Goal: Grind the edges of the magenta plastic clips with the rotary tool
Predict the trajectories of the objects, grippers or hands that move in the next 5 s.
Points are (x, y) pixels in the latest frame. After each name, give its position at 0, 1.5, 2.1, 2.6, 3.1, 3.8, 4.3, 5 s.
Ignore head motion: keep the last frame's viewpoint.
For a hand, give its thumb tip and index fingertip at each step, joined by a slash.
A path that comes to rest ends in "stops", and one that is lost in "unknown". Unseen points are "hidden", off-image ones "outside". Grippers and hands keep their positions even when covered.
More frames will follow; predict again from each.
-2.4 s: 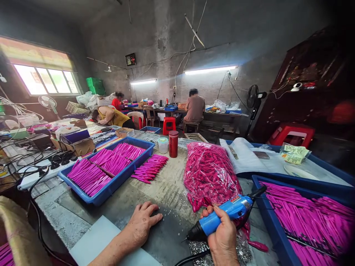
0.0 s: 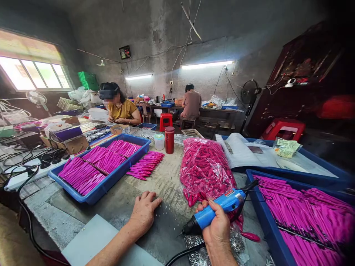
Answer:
magenta plastic clip: hidden hidden (139, 181) (147, 188) (141, 195) (144, 199) (153, 202) (155, 203)
left hand: (153, 205)/(162, 202) (142, 171)/(145, 170) (143, 172)/(146, 171) (143, 188)/(146, 188) (140, 196)/(140, 199) (142, 201)/(142, 205) (151, 205)/(151, 210) (152, 207)/(152, 209)

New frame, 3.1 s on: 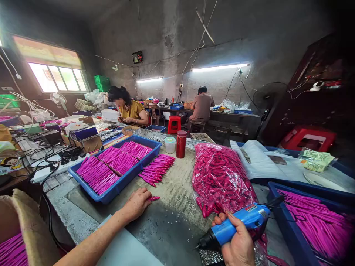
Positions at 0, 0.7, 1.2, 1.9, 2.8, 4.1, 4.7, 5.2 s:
blue rotary tool: (235, 225) (234, 226) (233, 227) (235, 226) (216, 205) (184, 181) (177, 180) (200, 193)
magenta plastic clip: (153, 199) (156, 203) (165, 207) (167, 209) (168, 209) (168, 210) (168, 209) (168, 216)
left hand: (151, 199)/(151, 202) (154, 204)/(154, 209) (163, 209)/(162, 215) (163, 212)/(164, 214) (165, 213)/(166, 216) (166, 213)/(167, 216) (164, 212)/(167, 215) (163, 218)/(164, 222)
right hand: (227, 213)/(227, 217) (228, 213)/(228, 215) (228, 212)/(228, 215) (228, 212)/(229, 216) (203, 198)/(210, 195) (170, 183)/(178, 178) (163, 184)/(170, 180) (184, 189)/(192, 186)

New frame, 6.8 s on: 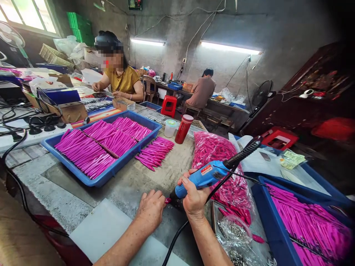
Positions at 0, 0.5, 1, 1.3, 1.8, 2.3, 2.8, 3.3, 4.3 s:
blue rotary tool: (200, 180) (198, 178) (182, 165) (192, 173) (229, 201) (233, 206) (233, 205) stops
magenta plastic clip: (167, 201) (167, 201) (168, 201) (167, 201) (167, 202) (162, 193) (158, 210) (159, 214) (163, 222)
left hand: (163, 201)/(163, 207) (163, 201)/(163, 207) (163, 202)/(164, 206) (162, 202)/(163, 206) (162, 203)/(163, 206) (167, 195)/(166, 196) (170, 200)/(164, 204) (171, 202)/(165, 205) (177, 210)/(171, 215)
right hand: (185, 177)/(191, 174) (183, 176)/(189, 172) (167, 169)/(172, 168) (174, 173)/(181, 171) (213, 191)/(218, 189) (223, 197)/(223, 196) (223, 196)/(222, 195) stops

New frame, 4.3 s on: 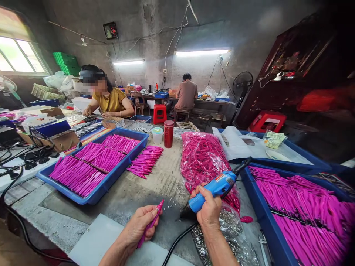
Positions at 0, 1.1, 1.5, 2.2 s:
blue rotary tool: (211, 192) (196, 198) (196, 199) (195, 202)
magenta plastic clip: (151, 223) (159, 227) (161, 229) (162, 231)
left hand: (162, 209)/(161, 215) (164, 233)/(160, 242) (166, 237)/(165, 241) (172, 240)/(170, 235)
right hand: (201, 186)/(204, 186) (193, 196)/(199, 184) (197, 202)/(197, 187) outside

